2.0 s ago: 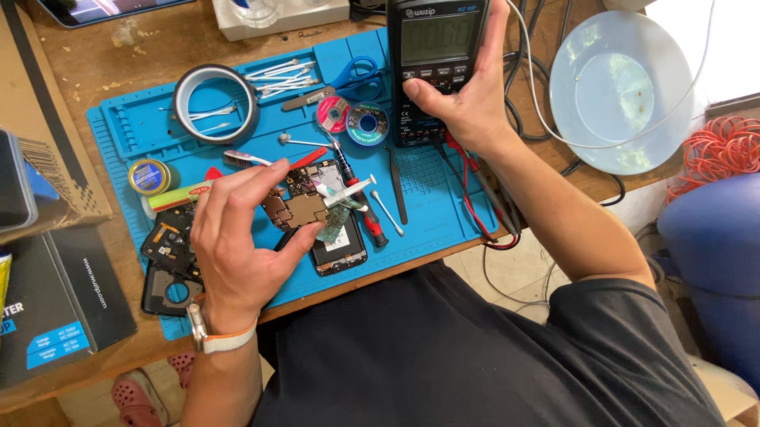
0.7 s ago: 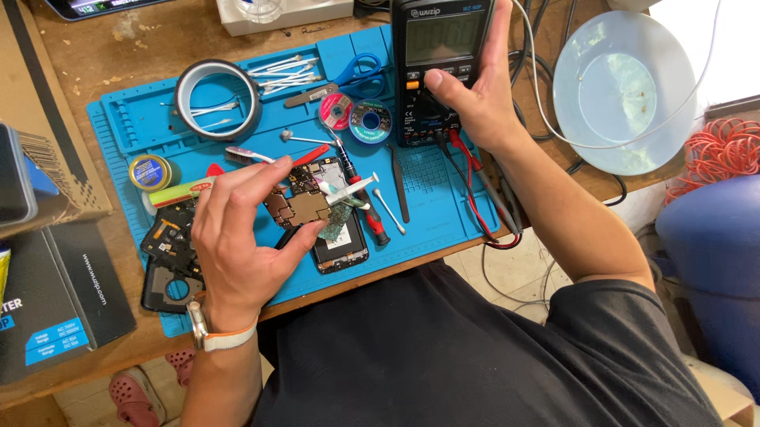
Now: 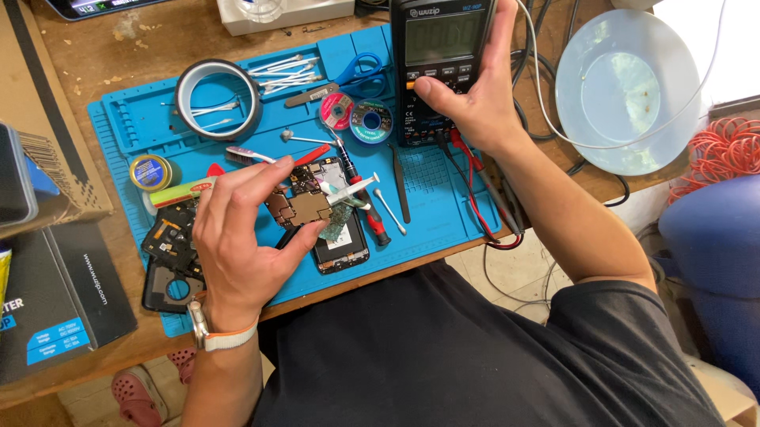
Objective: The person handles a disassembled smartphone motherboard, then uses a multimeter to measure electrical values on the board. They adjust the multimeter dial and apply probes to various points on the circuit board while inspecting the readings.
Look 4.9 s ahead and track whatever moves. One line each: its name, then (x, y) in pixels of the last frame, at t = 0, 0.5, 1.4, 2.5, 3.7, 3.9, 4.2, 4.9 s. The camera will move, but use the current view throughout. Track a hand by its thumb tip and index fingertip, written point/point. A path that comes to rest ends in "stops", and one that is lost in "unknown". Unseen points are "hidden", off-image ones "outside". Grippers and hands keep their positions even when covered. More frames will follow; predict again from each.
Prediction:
right hand: (421, 82)/outside (421, 82)/outside (414, 83)/outside (418, 86)/outside (415, 97)/outside (429, 102)/(478, 0) (414, 94)/(451, 21) (429, 82)/(451, 37)

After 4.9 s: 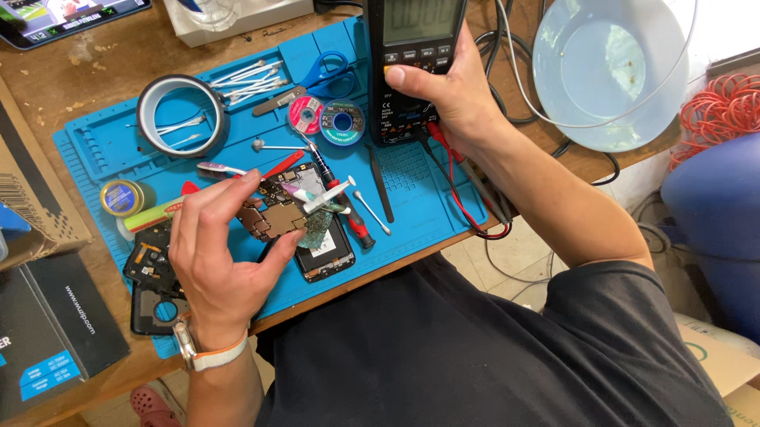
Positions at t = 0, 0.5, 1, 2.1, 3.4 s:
right hand: (391, 79)/(413, 28) (400, 71)/(422, 25) (403, 69)/(426, 23) (394, 82)/(413, 21) (417, 90)/(408, 22)

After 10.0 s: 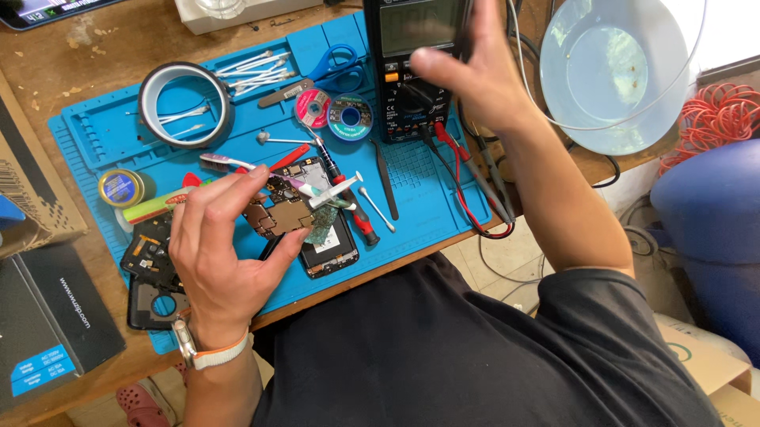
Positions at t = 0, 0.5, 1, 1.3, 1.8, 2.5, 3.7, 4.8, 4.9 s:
right hand: (422, 63)/outside (460, 140)/(480, 132) (472, 135)/(479, 133) (475, 130)/(482, 136) (471, 130)/(482, 136) (474, 124)/(484, 128) (401, 92)/(447, 98) (406, 94)/(447, 111) (406, 94)/(447, 113)

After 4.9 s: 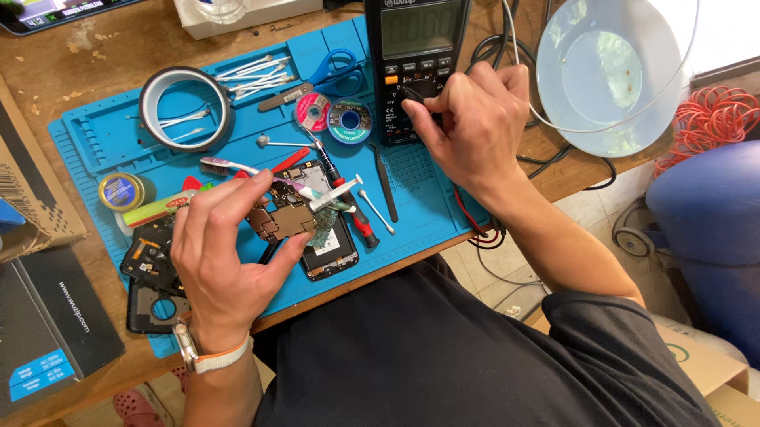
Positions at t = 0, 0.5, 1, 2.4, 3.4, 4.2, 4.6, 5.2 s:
right hand: (404, 96)/(446, 116) (407, 95)/(442, 119) (408, 92)/(440, 120) (389, 61)/outside (404, 69)/outside (404, 71)/outside (403, 69)/outside (402, 70)/outside

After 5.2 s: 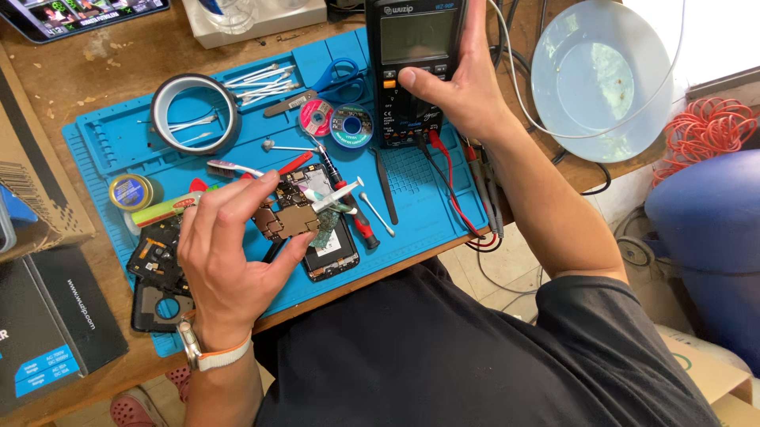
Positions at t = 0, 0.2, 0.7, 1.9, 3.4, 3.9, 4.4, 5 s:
right hand: (405, 79)/outside (404, 78)/outside (405, 78)/outside (407, 82)/outside (413, 87)/outside (437, 56)/outside (408, 83)/outside (388, 80)/outside

